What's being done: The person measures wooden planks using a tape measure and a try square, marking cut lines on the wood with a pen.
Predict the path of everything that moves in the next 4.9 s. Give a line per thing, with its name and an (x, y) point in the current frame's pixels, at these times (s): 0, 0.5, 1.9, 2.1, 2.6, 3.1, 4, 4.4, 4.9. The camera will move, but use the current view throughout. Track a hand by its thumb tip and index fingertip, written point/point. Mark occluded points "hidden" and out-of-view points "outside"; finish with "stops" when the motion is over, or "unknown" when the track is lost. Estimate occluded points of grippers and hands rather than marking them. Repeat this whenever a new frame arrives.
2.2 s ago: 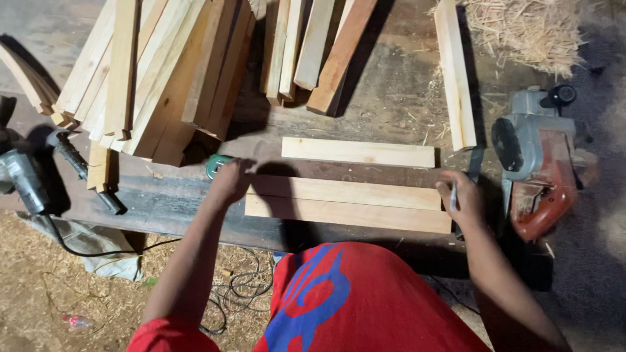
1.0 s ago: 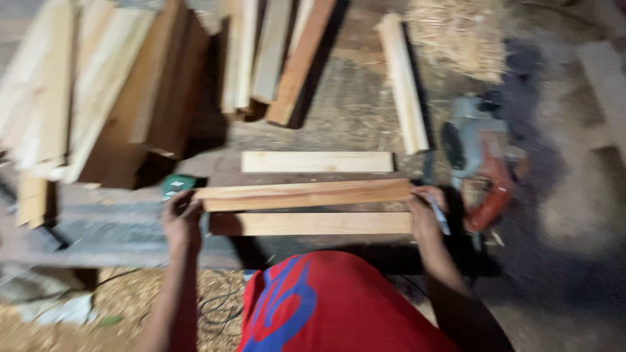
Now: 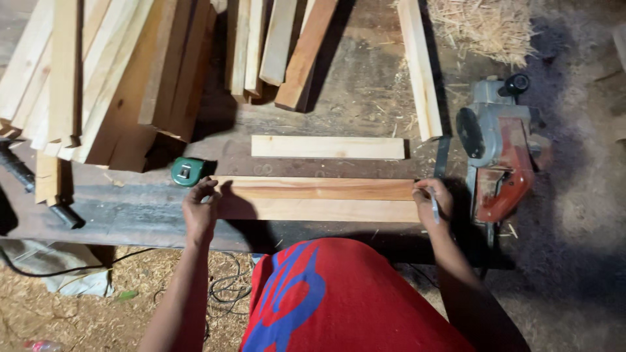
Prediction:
long reddish-streaked wooden plank: (313, 189) (324, 191) (317, 177) stops
short pale wooden plank: (328, 148) (328, 148) (320, 162) (316, 161) (337, 161) (338, 164) (323, 155) stops
white pen: (434, 205) (427, 221) (412, 173) (412, 169) (434, 173) (435, 180) (425, 173) (430, 179) (420, 197)
left hand: (217, 193)/(215, 183) (237, 197)/(232, 187) (238, 167)/(242, 159) (235, 167)/(240, 157) (241, 166)/(246, 154) (243, 177)/(258, 160) (244, 178)/(252, 154) (257, 185)/(266, 166) (258, 189)/(272, 169)
right hand: (414, 190)/(419, 186) (411, 202)/(418, 185) (399, 163)/(398, 156) (398, 162)/(396, 155) (414, 167)/(414, 159) (414, 174)/(417, 165) (413, 155)/(418, 149) (421, 156)/(424, 151) (418, 211)/(430, 190)

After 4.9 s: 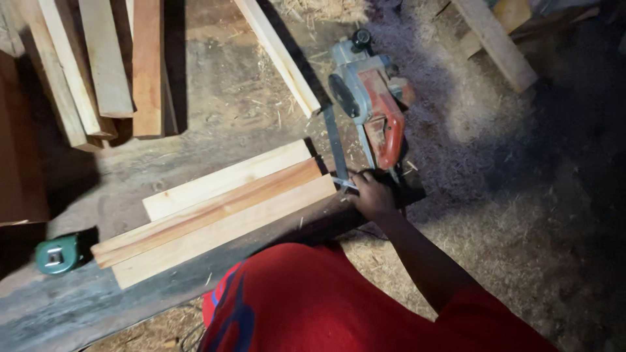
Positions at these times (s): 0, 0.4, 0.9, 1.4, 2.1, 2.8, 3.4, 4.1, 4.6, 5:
short pale wooden plank: (230, 180) (230, 180) (230, 180) (230, 180) (245, 178) (248, 178) (264, 169) (259, 155) stops
white pen: (344, 183) (363, 192) (370, 194) (386, 180) (344, 134) (346, 134) (358, 130) (233, 180) (238, 207) (237, 210)
metal try square with black handle: (337, 153) (352, 156) (350, 159) (347, 152) (294, 142) (298, 139) (301, 138) (143, 253) (103, 293) (97, 297)
left hand: (170, 245)/(178, 217) (231, 238)/(248, 206) (318, 229)/(327, 196) (142, 218)/(136, 207) (161, 214)/(161, 205) (167, 215)/(162, 208) (163, 226)/(170, 200) (219, 233)/(208, 223) (209, 261)/(208, 261) (199, 261)/(209, 257)
right hand: (347, 197)/(351, 174) (355, 202)/(359, 186) (354, 207)/(347, 201) (372, 194)/(366, 193) (335, 149)/(335, 154) (338, 147)/(336, 151) (350, 142)/(348, 144) (236, 197)/(239, 202) (242, 221)/(245, 225) (242, 225)/(245, 227)

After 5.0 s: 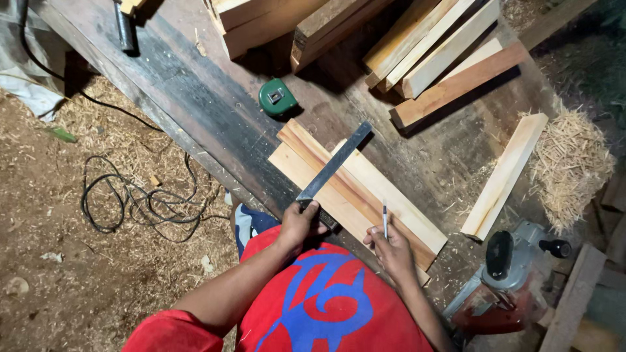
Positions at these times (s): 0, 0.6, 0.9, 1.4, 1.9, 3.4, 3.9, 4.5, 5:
white pen: (385, 221) (383, 219) (381, 220) (380, 220) (378, 220) (335, 151) (356, 128) (327, 166) (309, 169)
metal try square with black handle: (330, 168) (330, 168) (331, 169) (330, 169) (330, 170) (321, 179) (325, 175) (319, 192) (325, 166)
right hand: (374, 232)/(369, 233) (372, 229)/(368, 230) (372, 229)/(367, 231) (371, 230)/(367, 231) (371, 229)/(365, 232) (325, 158)/(326, 162) (346, 132)/(345, 132) (325, 172)/(326, 166) (300, 177)/(304, 179)

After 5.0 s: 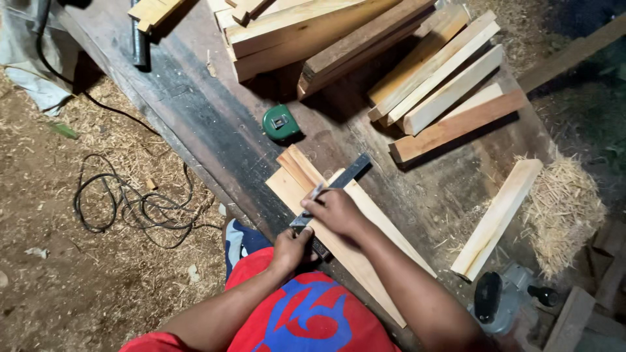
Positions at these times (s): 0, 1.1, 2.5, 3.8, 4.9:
white pen: (313, 197) (301, 203) (364, 212) (342, 193) (313, 223)
metal try square with black handle: (328, 192) (344, 179) (333, 202) (323, 212) (343, 194)
right hand: (304, 204)/(307, 205) (309, 204)/(311, 205) (353, 213)/(347, 213) (334, 193)/(335, 201) (308, 226)/(307, 226)

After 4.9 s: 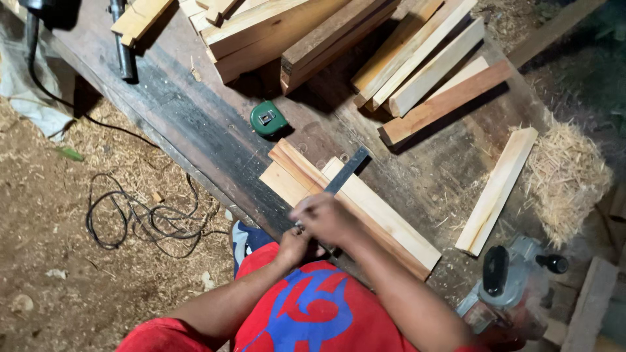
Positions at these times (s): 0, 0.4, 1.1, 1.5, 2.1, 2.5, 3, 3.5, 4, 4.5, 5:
white pen: (306, 212) (422, 247) (398, 291) (395, 286) (394, 284) (394, 286) (391, 281) (436, 298) (446, 284) (411, 327) (458, 242)
metal try square with black handle: (337, 182) (342, 198) (415, 252) (413, 251) (415, 251) (416, 251) (412, 247) (424, 246) (422, 243) (429, 249) (421, 244)
left hand: (313, 228)/(318, 234) (332, 233)/(328, 232) (378, 287)/(391, 269) (379, 289)/(403, 274) (385, 293)/(414, 280) (386, 294)/(414, 279) (381, 291)/(405, 274) (383, 297)/(401, 274) (384, 289)/(398, 273) (393, 296)/(411, 276) (391, 280)/(404, 266)
right hand: (301, 215)/(301, 216) (415, 250)/(409, 247) (386, 289)/(379, 295) (385, 286)/(377, 282) (384, 285)/(377, 281) (386, 285)/(378, 280) (382, 284)/(374, 279) (430, 286)/(421, 282) (444, 273)/(453, 271) (404, 317)/(411, 313) (454, 240)/(449, 237)

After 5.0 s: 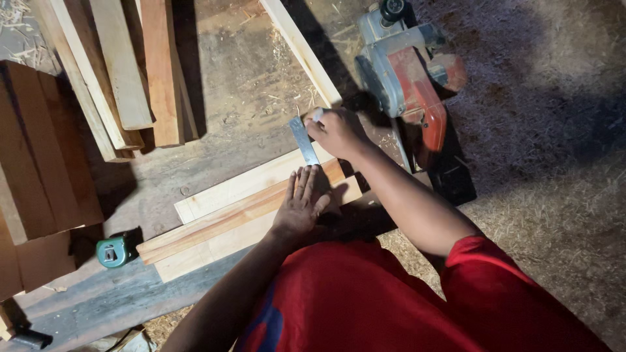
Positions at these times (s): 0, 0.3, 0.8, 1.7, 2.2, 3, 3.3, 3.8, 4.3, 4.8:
white pen: (317, 116) (360, 163) (364, 190) (366, 184) (364, 184) (375, 165) (350, 157) (356, 180) (369, 214) (355, 177)
metal try square with black handle: (309, 154) (318, 163) (323, 156) (327, 152) (327, 153) (323, 149) stops
left hand: (326, 207)/(325, 182) (324, 218)/(331, 188) (334, 216)/(339, 180) (340, 218)/(345, 178) (342, 217)/(344, 178) (349, 216)/(332, 173) (349, 216)/(336, 175) (344, 211)/(334, 175) stops
right hand: (309, 124)/(309, 124) (352, 167)/(355, 176) (353, 199)/(348, 201) (354, 195)/(351, 193) (354, 197)/(351, 195) (363, 168)/(361, 172) (344, 162)/(341, 147) (346, 179)/(342, 169) (363, 220)/(359, 209) (352, 190)/(356, 189)

